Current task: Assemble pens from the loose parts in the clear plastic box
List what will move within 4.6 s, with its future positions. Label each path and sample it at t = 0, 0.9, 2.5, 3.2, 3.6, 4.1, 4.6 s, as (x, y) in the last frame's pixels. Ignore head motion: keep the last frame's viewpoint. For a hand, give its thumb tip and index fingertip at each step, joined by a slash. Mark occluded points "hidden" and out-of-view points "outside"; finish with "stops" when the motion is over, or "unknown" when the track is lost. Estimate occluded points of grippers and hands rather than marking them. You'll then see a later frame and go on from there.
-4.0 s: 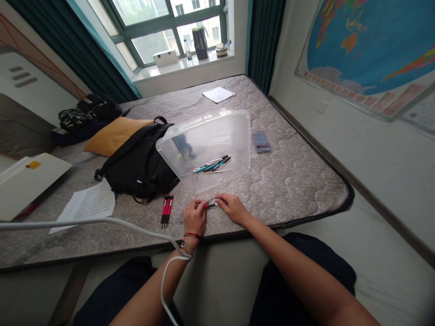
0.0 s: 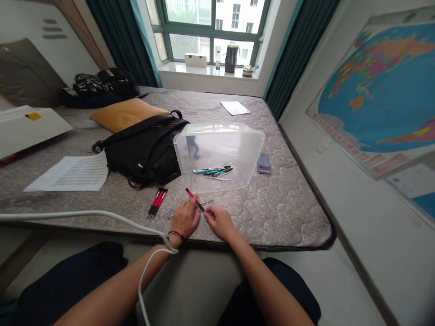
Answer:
red and black pen: (195, 200) (194, 198) (194, 198) (193, 198) (197, 199) (197, 204) (205, 208)
left hand: (198, 209)/(198, 194) (193, 211)/(199, 202) (192, 210)/(199, 202) (192, 210)/(199, 203) (192, 211)/(200, 204) (195, 209)/(197, 204) (203, 212)/(204, 208)
right hand: (205, 214)/(206, 216) (232, 166)/(230, 166) (230, 173)/(231, 171) (224, 170)/(226, 169) (213, 207)/(216, 208) (210, 209)/(213, 208) (215, 211)/(213, 210)

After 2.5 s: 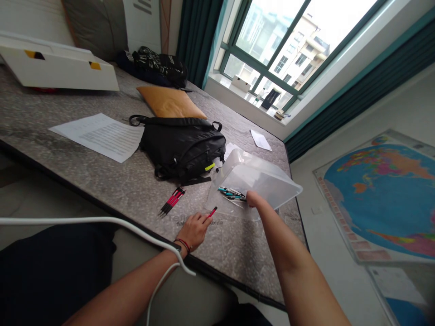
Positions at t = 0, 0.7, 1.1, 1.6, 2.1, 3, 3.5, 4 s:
red and black pen: (211, 215) (210, 214) (212, 216) (211, 221) (217, 229) stops
left hand: (205, 226)/(213, 221) (205, 225)/(213, 221) (204, 227)/(213, 222) (208, 226)/(211, 222) (215, 233)/(214, 228) stops
right hand: (244, 202)/(245, 200) (242, 198)/(244, 197) (226, 232)/(227, 234) (223, 233)/(224, 232) (225, 236)/(224, 234) (225, 233)/(223, 232) (225, 231)/(221, 233) (226, 231)/(222, 235)

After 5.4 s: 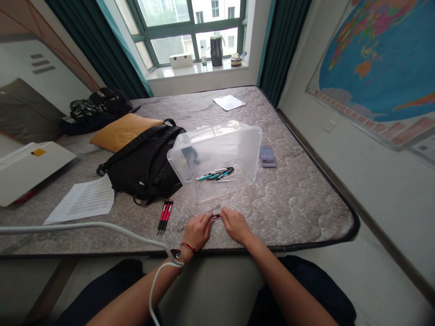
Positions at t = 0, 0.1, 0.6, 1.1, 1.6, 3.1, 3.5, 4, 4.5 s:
red and black pen: (213, 217) (213, 217) (213, 218) (212, 212) (173, 210) (160, 216) stops
left hand: (212, 221)/(213, 215) (211, 221)/(213, 215) (210, 222)/(212, 217) (207, 220)/(210, 213) (171, 216)/(174, 209) (184, 206)/(179, 197) (189, 185)/(187, 176) (201, 200)/(198, 185) (213, 182)/(212, 178)
right hand: (221, 214)/(221, 218) (221, 213)/(222, 219) (219, 213)/(220, 225) (242, 207)/(241, 210) (253, 208)/(255, 198) stops

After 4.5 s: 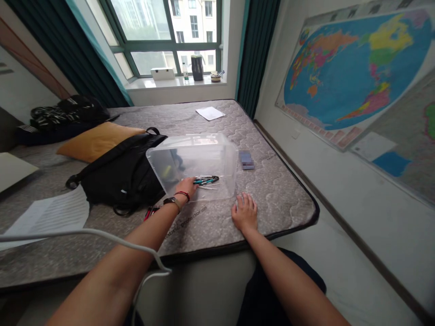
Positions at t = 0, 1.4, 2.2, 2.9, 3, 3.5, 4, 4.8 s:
teal and black pen barrel: hidden (159, 267) (167, 229) (145, 228) (145, 227) (148, 229) (156, 228) (162, 229)
left hand: (198, 185)/(198, 182) (151, 257)/(153, 256) (161, 219)/(165, 216) (146, 229)/(149, 216) (147, 228)/(150, 216) (152, 228)/(156, 220) (158, 228)/(165, 221) (163, 229)/(170, 223)
right hand: (236, 206)/(238, 196) (237, 211)/(237, 202) (229, 215)/(227, 208) (198, 187)/(198, 188) (198, 188)/(198, 189) (211, 177)/(209, 176) (198, 179)/(198, 178) (207, 184)/(205, 183)

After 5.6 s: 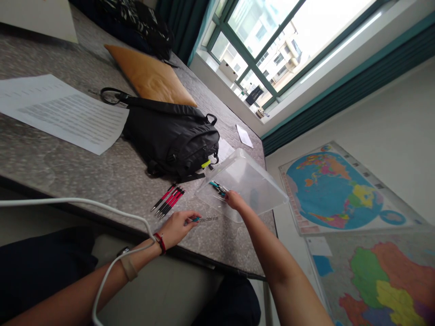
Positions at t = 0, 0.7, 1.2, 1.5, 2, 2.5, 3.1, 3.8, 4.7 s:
teal and black pen barrel: (193, 219) (193, 219) (195, 218) (196, 220) (195, 220) (192, 216) (196, 210) (197, 211) (198, 214)
right hand: (227, 200)/(224, 200) (226, 197)/(225, 196) (220, 202)/(217, 200) (209, 219)/(203, 219) (202, 222)/(199, 221) (219, 225)/(218, 226) (221, 210)/(219, 208) (203, 209)/(204, 209) (203, 215)/(204, 212)

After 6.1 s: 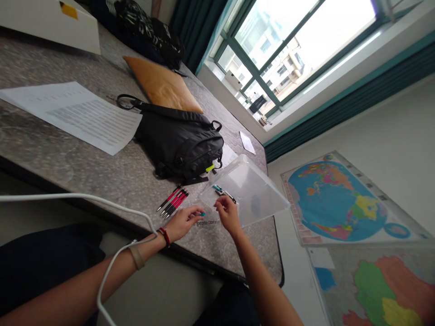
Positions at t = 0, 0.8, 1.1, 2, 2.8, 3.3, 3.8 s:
teal and black pen barrel: (200, 214) (202, 218) (202, 218) (202, 222) (199, 221) stops
thin white pen refill: (220, 207) (220, 215) (219, 215) (210, 219) (220, 215) (235, 205) hidden
left hand: (204, 217)/(205, 214) (203, 221)/(206, 217) (203, 221)/(206, 217) (202, 225)/(207, 221) (204, 223)/(206, 222) (203, 224)/(202, 223) (203, 225)/(202, 223)
right hand: (217, 202)/(217, 202) (214, 213)/(207, 215) (213, 214)/(206, 217) (210, 218)/(205, 223) (226, 221)/(225, 217) (238, 207)/(236, 204) unknown

